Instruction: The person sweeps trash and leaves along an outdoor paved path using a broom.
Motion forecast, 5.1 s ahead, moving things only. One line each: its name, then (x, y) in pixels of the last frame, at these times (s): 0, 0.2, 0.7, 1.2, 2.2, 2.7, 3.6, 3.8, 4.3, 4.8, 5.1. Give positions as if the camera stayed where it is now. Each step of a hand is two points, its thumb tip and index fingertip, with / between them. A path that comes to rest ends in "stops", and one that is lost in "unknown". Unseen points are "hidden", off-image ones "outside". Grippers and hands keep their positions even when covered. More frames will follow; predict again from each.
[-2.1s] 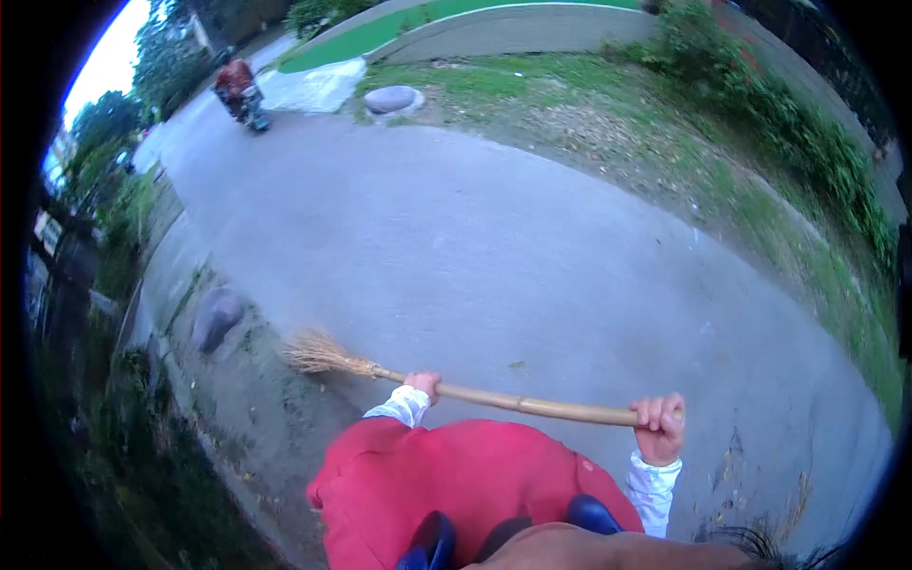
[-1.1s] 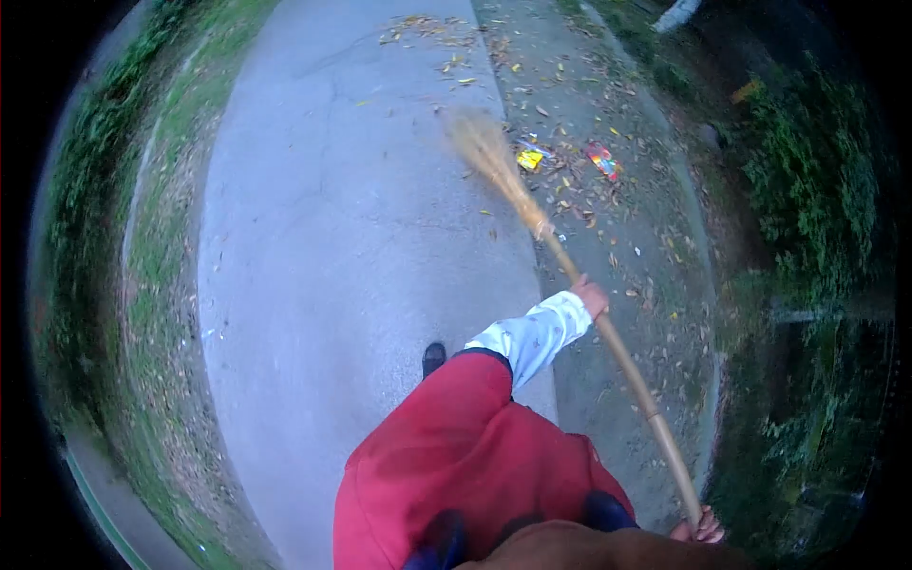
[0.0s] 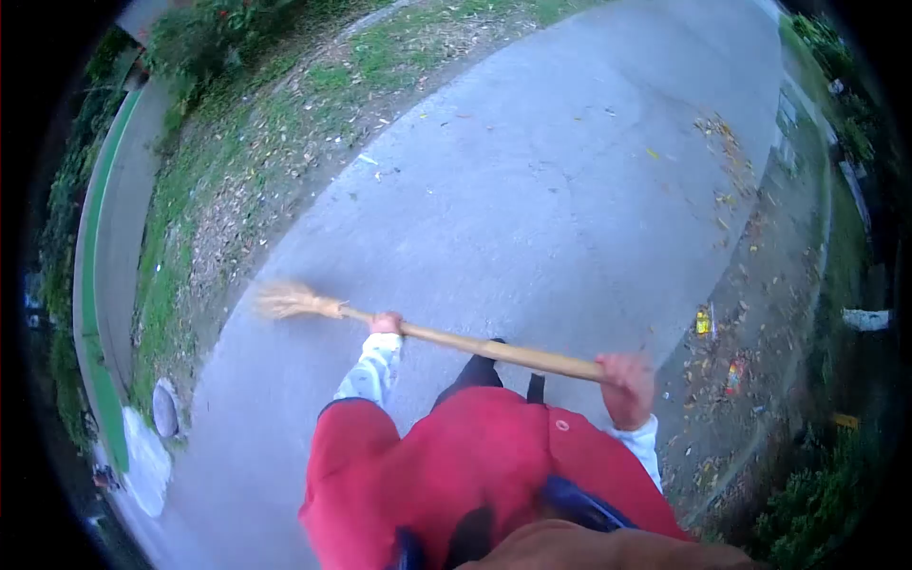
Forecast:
bamboo straw broom: (420, 332) (487, 264) (684, 336) (661, 414) (625, 204) (740, 283) (677, 116) (694, 133) (782, 228) (719, 103) (736, 99)
left hand: (405, 326)/(403, 322) (490, 281)/(489, 277) (675, 367)/(678, 365) (625, 409)/(628, 408) (565, 206)/(567, 204) (721, 313)/(722, 311) (632, 136)/(632, 135) (672, 162)/(672, 161) (774, 248)/(776, 247) (696, 120)/(697, 119) (714, 118)/(716, 118)
right hand: (630, 381)/(636, 383) (687, 424)/(684, 430) outside outside (767, 323)/(764, 328) (790, 477)/(780, 477) (796, 199)/(794, 205) (817, 240)/(813, 247) (854, 334)/(849, 334) (816, 202)/(813, 206) (824, 162)/(823, 168)

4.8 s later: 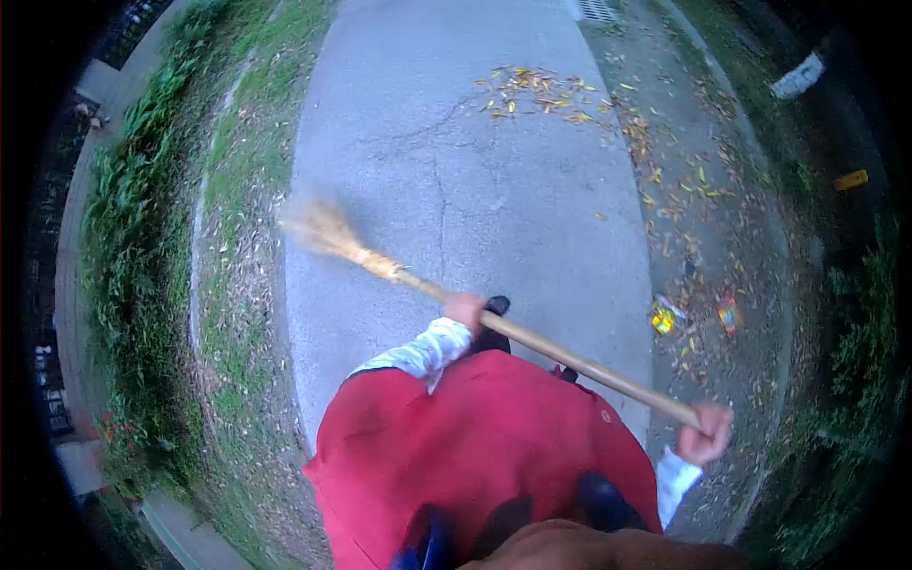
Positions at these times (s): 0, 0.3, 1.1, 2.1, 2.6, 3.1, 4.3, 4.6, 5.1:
bamboo straw broom: (477, 315) (497, 232) (650, 210) (605, 124) (611, 83) (610, 131) (534, 99) (509, 63) (654, 107)
pile of dry leaves: (544, 94) (544, 94) (679, 79) (727, 206) stops
left hand: (479, 316)/(480, 312) (498, 255)/(501, 250) (649, 235)/(657, 234) (607, 126)/(611, 122) (589, 137)/(597, 132) (605, 135)/(615, 133) (530, 133)/(537, 128) (487, 104)/(491, 99) (647, 147)/(654, 145)
right hand: (724, 429)/(720, 430) (745, 368)/(743, 369) (706, 533)/(690, 532) (571, 491)/(602, 458) (638, 84)/(626, 107) outside (684, 344)/(671, 346) (635, 88)/(634, 101) (717, 252)/(683, 274)

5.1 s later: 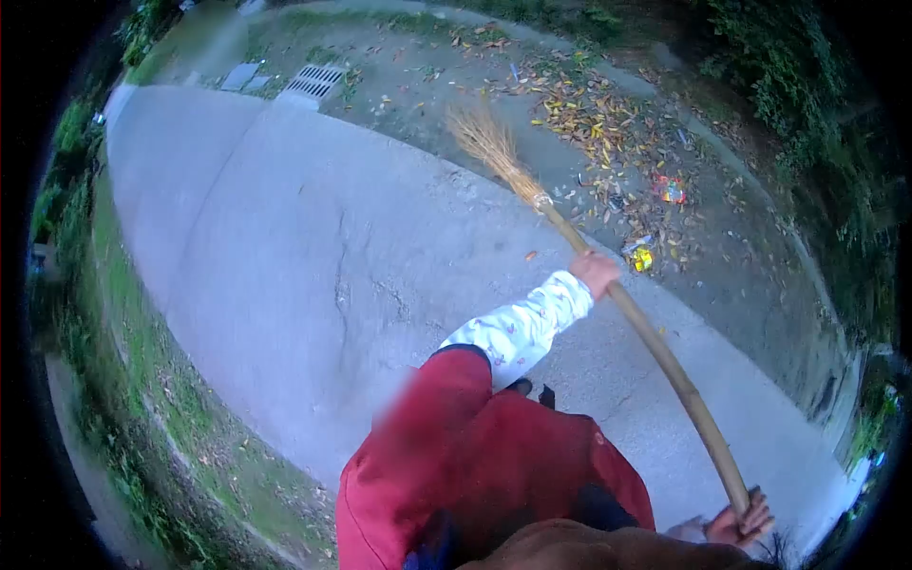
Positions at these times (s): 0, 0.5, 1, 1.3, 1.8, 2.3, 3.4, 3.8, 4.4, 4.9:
bamboo straw broom: (598, 274) (579, 259) (674, 415) (704, 473) (672, 346) (725, 419) (782, 385) (788, 358) (821, 383) (818, 372)
left hand: (603, 288)/(609, 283) (545, 258)/(547, 251) (666, 431)/(670, 432) (673, 488)/(679, 488) (636, 347)/(642, 348) (708, 425)/(710, 425) (761, 399)/(763, 400) (759, 357)/(759, 358) (807, 391)/(808, 393) (800, 380)/(802, 380)
right hand: (763, 527)/(751, 529) (704, 449)/(698, 451) outside unknown

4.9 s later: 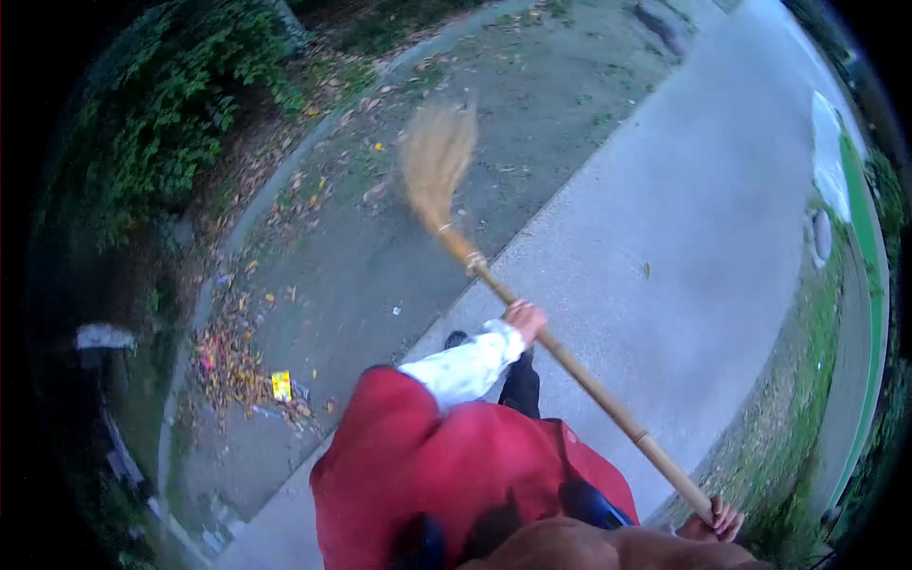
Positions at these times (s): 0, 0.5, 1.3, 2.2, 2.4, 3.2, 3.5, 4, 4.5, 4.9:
bamboo straw broom: (524, 319) (439, 339) (289, 353) (361, 290) (345, 329) (287, 448) (284, 460) (312, 493) outside outside
left hand: (534, 331)/(538, 326) (452, 323)/(452, 317) (329, 323)/(318, 320) (383, 269)/(374, 266) (358, 308)/(349, 306) (320, 413)/(314, 413) (299, 444)/(290, 441) (342, 460)/(334, 454) (311, 554)/(307, 553) outside
right hand: (742, 519)/(727, 530) (779, 286)/(775, 306) (481, 121)/(510, 136) (657, 19)/(657, 32) (621, 15)/(635, 28) (279, 365)/(307, 374) (317, 358)/(328, 346) (373, 497)/(403, 497) (242, 526)/(252, 530) outside/(213, 568)

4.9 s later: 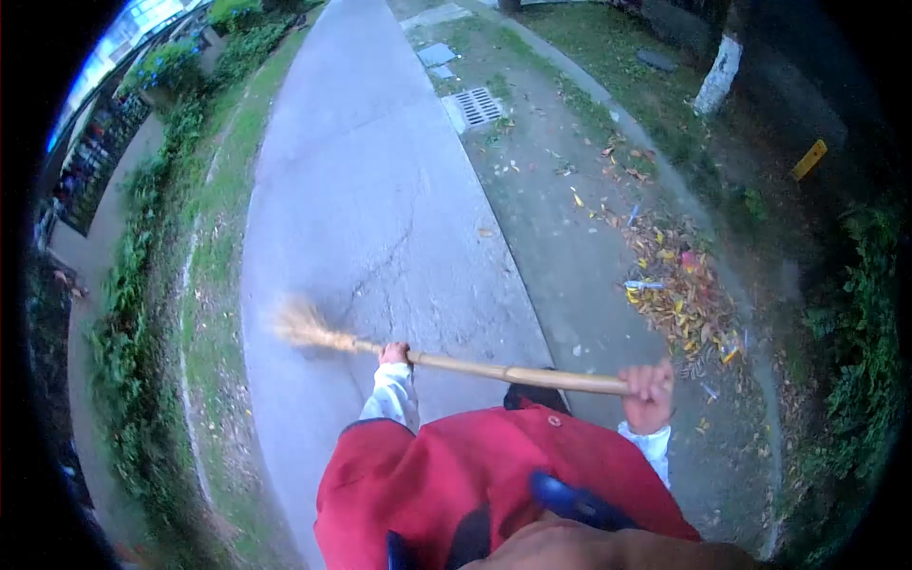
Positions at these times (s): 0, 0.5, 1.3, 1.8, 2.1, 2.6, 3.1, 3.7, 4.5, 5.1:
bamboo straw broom: (435, 361) (477, 232) (503, 234) (518, 129) (541, 170) (459, 149) (457, 234) (393, 174) (496, 329) (408, 407)
pile of dry leaves: (681, 291) (681, 291) (681, 291) (681, 291) (681, 291) (681, 291) (596, 165) (693, 319) stops
left hand: (409, 359)/(408, 349) (464, 262)/(464, 257) (497, 252)/(502, 251) (514, 165)/(516, 164) (535, 185)/(535, 187) (469, 179)/(473, 181) (470, 268)/(471, 271) (398, 192)/(402, 192) (486, 333)/(492, 334) (416, 386)/(419, 383)
right hand: (657, 384)/(661, 380) (648, 270)/(653, 277) (381, 470)/(397, 480) (459, 154)/(460, 168) (284, 236)/(295, 238) (306, 218)/(308, 222) (233, 250)/(236, 253) (261, 342)/(263, 347) outside outside

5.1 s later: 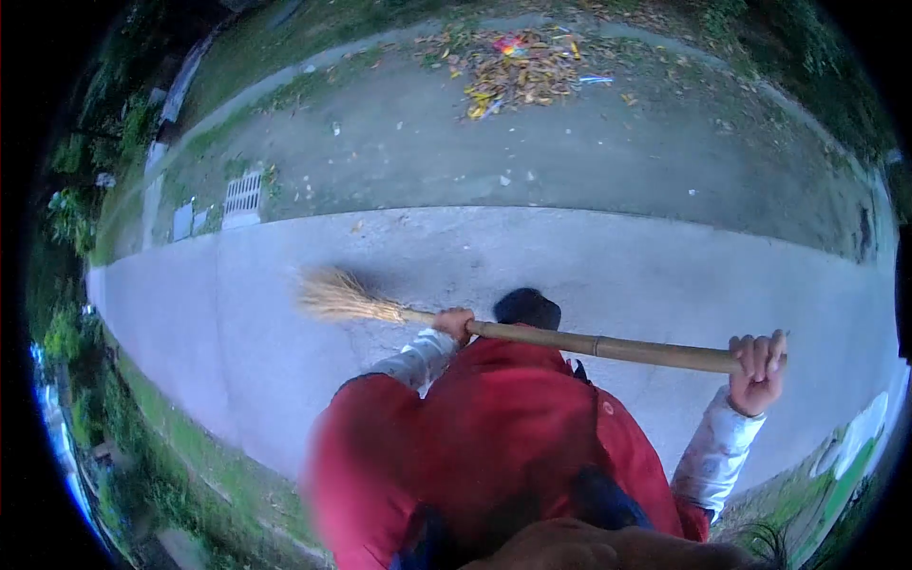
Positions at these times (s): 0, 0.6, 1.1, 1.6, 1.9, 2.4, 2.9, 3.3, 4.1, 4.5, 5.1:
bamboo straw broom: (484, 329) (805, 297) (830, 363) (873, 370) (877, 363) (886, 352) (893, 347) hidden hidden hidden hidden
left hand: (471, 329)/(469, 325) (738, 245)/(742, 244) unknown
right hand: (773, 359)/(775, 360) (852, 440)/(847, 441) (819, 474)/(815, 474) (864, 439)/(862, 438) (868, 428)/(867, 426) (886, 396)/(885, 396) unknown

